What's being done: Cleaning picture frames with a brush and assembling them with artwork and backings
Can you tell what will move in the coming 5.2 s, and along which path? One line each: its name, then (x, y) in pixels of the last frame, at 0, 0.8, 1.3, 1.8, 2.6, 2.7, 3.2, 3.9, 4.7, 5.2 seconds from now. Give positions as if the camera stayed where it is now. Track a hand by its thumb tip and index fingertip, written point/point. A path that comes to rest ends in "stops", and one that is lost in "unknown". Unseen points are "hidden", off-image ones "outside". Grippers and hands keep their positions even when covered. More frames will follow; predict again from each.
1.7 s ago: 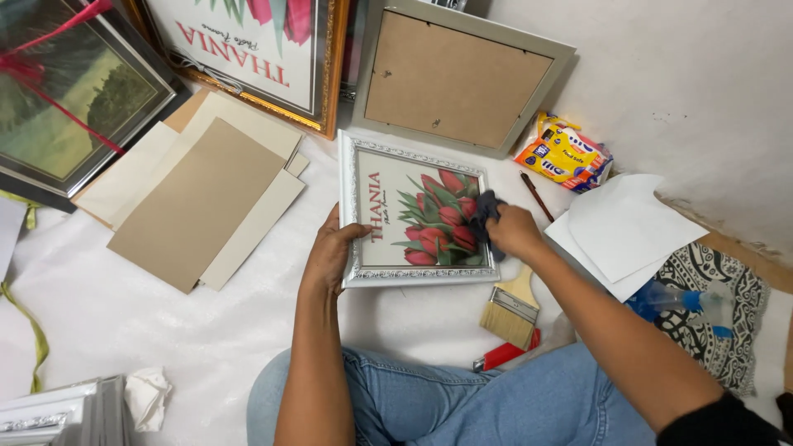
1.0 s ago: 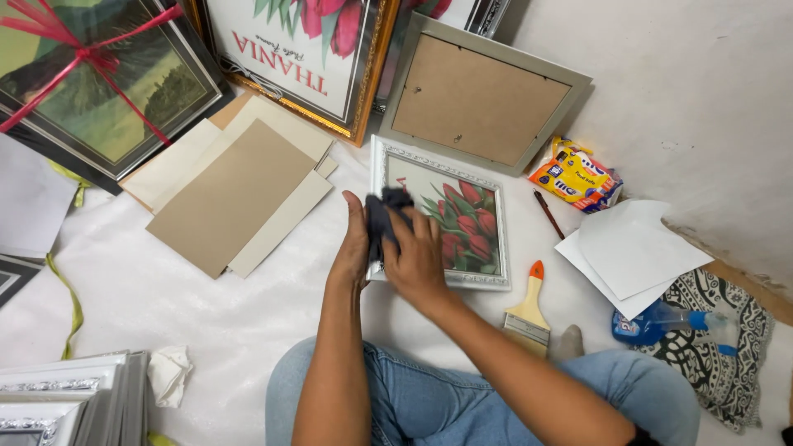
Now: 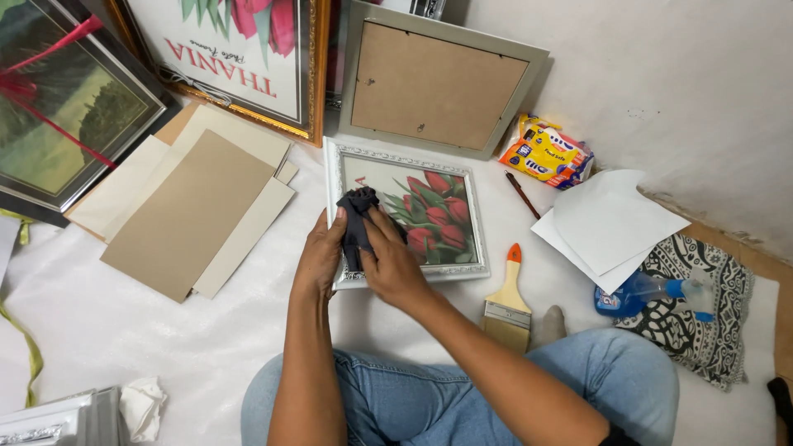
white picture frame with red tulip print: (408, 216) (412, 216) (406, 212) (409, 213) (409, 217) (403, 216) (383, 214) (401, 218) (416, 214) (404, 211)
dark cleaning cloth: (357, 222) (371, 138) (474, 236) (364, 245) (463, 213) (472, 247) (493, 302) stops
left hand: (339, 211)/(338, 204) (346, 209)/(346, 203) (343, 208)/(341, 201) (347, 209)/(340, 204) (358, 224)/(347, 205) (354, 228)/(342, 200) (296, 232)/(290, 191) (272, 229)/(287, 198) (331, 225)/(329, 231) (329, 227)/(314, 245)
right hand: (365, 249)/(359, 216) (379, 164)/(372, 131) (474, 260)/(475, 234) (369, 272)/(365, 236) (465, 223)/(463, 209) (471, 250)/(471, 243) (489, 225)/(489, 219) (513, 194)/(526, 154) (489, 203)/(517, 195) (478, 209)/(495, 176)

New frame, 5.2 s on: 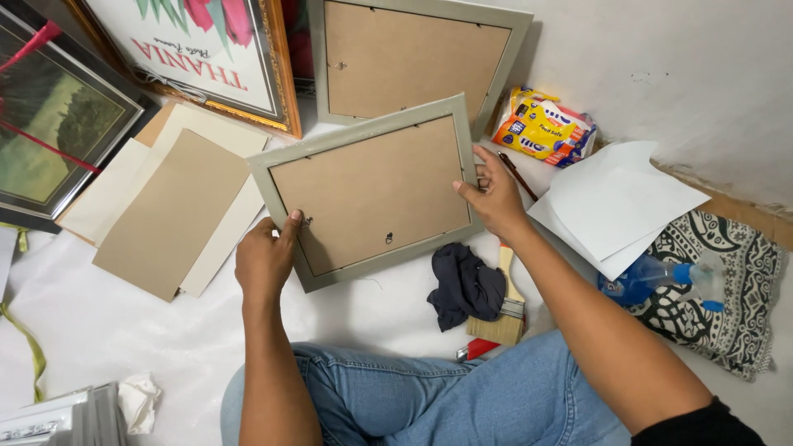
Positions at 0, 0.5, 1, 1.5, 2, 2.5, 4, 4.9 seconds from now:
white picture frame with red tulip print: (374, 193) (377, 214) (386, 213) (384, 211) (386, 209) (382, 212) (368, 207) (374, 201)
dark cleaning cloth: (466, 285) (466, 285) (405, 304) (368, 231) (361, 217) (516, 260) stops
left hand: (294, 215)/(286, 234) (315, 231)/(295, 239) (319, 251)/(295, 242) (319, 248)/(299, 239) (323, 252)/(296, 240) (319, 240)/(293, 240) (291, 210)/(276, 211) (281, 203)/(279, 207)
right hand: (454, 184)/(473, 147) (438, 205)/(460, 166) (413, 305)/(416, 282) (382, 251)/(381, 223) (365, 226)/(356, 215) (452, 220)/(467, 200) (412, 267)/(407, 224) (405, 239)/(381, 228)

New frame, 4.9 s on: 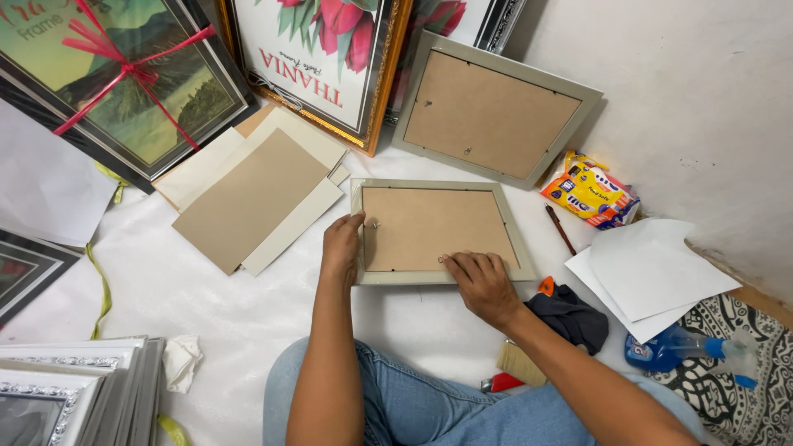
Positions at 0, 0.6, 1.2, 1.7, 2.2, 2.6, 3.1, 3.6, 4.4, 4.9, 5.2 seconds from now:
white picture frame with red tulip print: (439, 230) (444, 220) (492, 176) (483, 156) (486, 132) (484, 118) (480, 109) stops
white picture frame with grey tulip print: (35, 414) (35, 414) (35, 414) (35, 414) (35, 414) (35, 414) (35, 414) (35, 414) outside outside outside
left hand: (362, 214)/(352, 218) (339, 196)/(338, 217) (335, 194)/(337, 208) (346, 191)/(346, 204) (359, 188)/(352, 202) (359, 190)/(358, 199) (379, 203)/(369, 207) (400, 241)/(383, 228) outside outside outside
right hand: (462, 271)/(444, 255) (472, 249)/(447, 234) (516, 195)/(499, 174) (507, 162)/(489, 139) (492, 104)/(508, 89) (496, 93)/(507, 57) (416, 367)/(409, 337) (475, 316)/(480, 280) (257, 350)/(255, 320) (44, 438)/(59, 390) (25, 423)/(59, 368)

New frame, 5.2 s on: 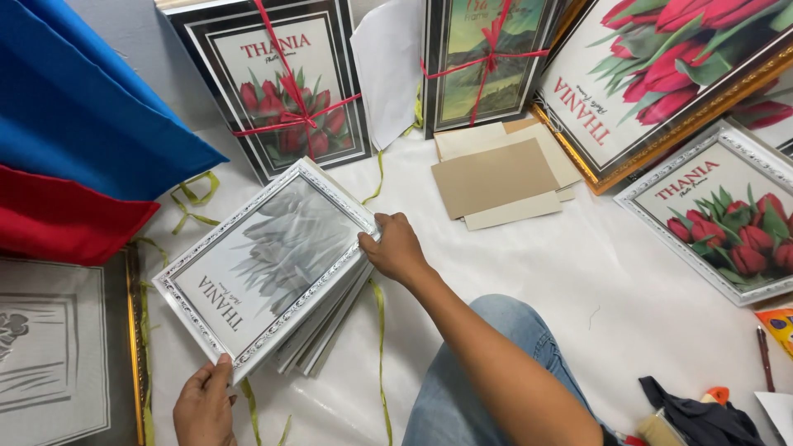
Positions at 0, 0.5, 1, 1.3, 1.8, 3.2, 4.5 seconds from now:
white picture frame with grey tulip print: (269, 265) (295, 273) (611, 300) (700, 333) (678, 315) (614, 302) (635, 325)
white paper sheets: (779, 419) (779, 419) (779, 419) (779, 419) (779, 419) (779, 419) outside
left hand: (222, 360)/(217, 371) (209, 366)/(209, 364) (510, 316)/(493, 257) (620, 285)/(623, 277) (647, 247)/(626, 244) (593, 247)/(568, 229) (618, 267)/(591, 253)
right hand: (363, 236)/(380, 219) (436, 263)/(434, 251) (761, 396)/(742, 341) outside outside (708, 363)/(715, 361) outside

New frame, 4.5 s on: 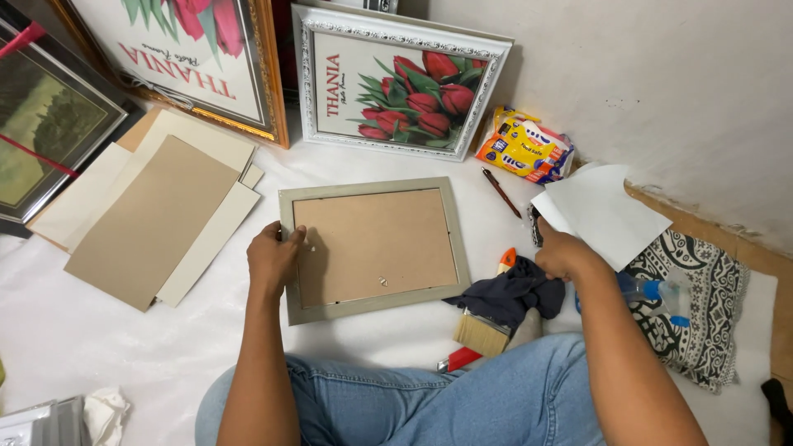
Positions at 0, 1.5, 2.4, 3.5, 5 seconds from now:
dark cleaning cloth: (513, 295) (513, 295) (501, 308) (499, 321) (491, 323)
paintbrush with orange-tipped handle: (486, 323) (486, 323) (486, 323) (486, 323) (517, 304)
white paper sheets: (602, 218) (620, 205) (597, 226) stops
left hand: (303, 231)/(282, 229) (302, 240)/(274, 236) (301, 242)/(280, 241) (307, 246)/(289, 265) (303, 240)/(288, 252)
right hand: (544, 263)/(546, 226) (566, 261)/(565, 220) (499, 285)/(512, 296) (479, 315)/(494, 315) (507, 267)/(533, 258)

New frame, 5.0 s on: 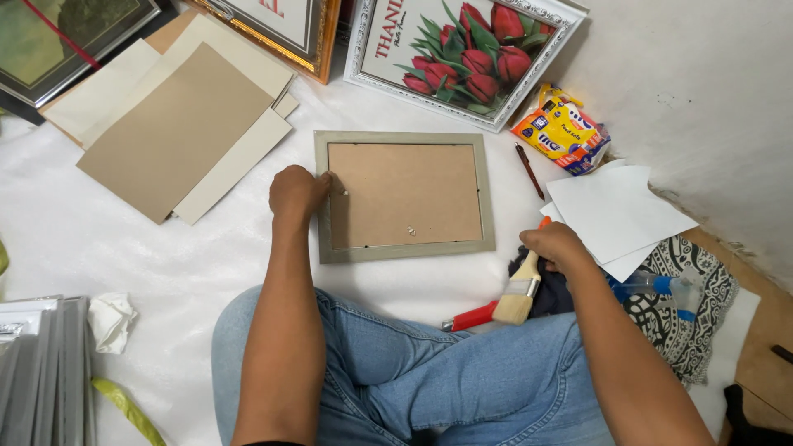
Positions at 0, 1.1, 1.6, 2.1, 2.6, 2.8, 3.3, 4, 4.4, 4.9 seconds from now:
paintbrush with orange-tipped handle: (525, 278) (542, 234) (549, 214) (476, 223) (420, 236) (507, 226) (504, 224) (336, 183) (367, 142) (449, 200)
left hand: (328, 179)/(309, 189) (333, 182)/(306, 180) (333, 175)/(307, 175) (331, 182)/(304, 175) (330, 183)/(303, 180) (332, 185)/(307, 184) (320, 190)/(314, 198) (307, 172)/(299, 170) (320, 169)/(298, 158) (345, 264)/(294, 180)
right hand: (524, 241)/(547, 238) (560, 210)/(566, 218) (562, 210)/(559, 212) (488, 229)/(486, 212) (436, 237)/(426, 222) (521, 226)/(514, 215) (513, 217)/(510, 214) (345, 179)/(337, 177) (379, 141)/(376, 132) (453, 198)/(455, 183)

